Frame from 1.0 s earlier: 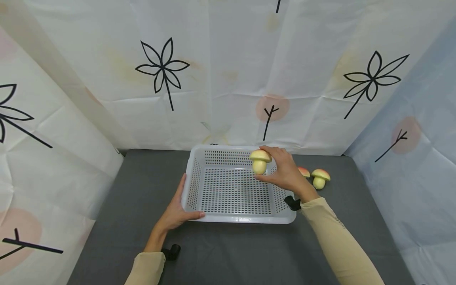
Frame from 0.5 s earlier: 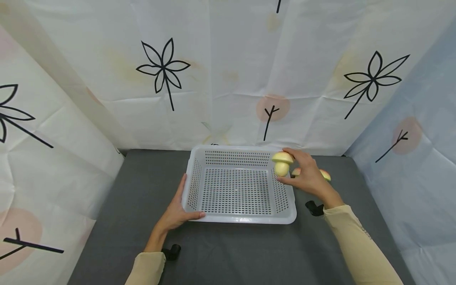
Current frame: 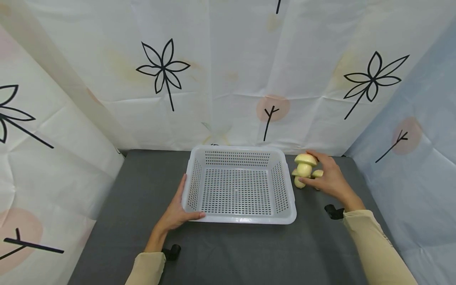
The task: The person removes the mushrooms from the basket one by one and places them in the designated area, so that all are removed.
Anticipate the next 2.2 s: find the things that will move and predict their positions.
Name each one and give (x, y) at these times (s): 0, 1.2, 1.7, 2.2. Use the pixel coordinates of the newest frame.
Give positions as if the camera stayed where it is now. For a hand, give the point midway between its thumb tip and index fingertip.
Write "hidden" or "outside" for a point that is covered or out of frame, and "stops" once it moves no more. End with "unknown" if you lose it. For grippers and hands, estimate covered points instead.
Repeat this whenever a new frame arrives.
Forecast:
yellow-green toy mushroom: (305, 164) (342, 175) (342, 182) (339, 180)
right hand: (304, 166) (341, 175) (342, 183) (339, 182)

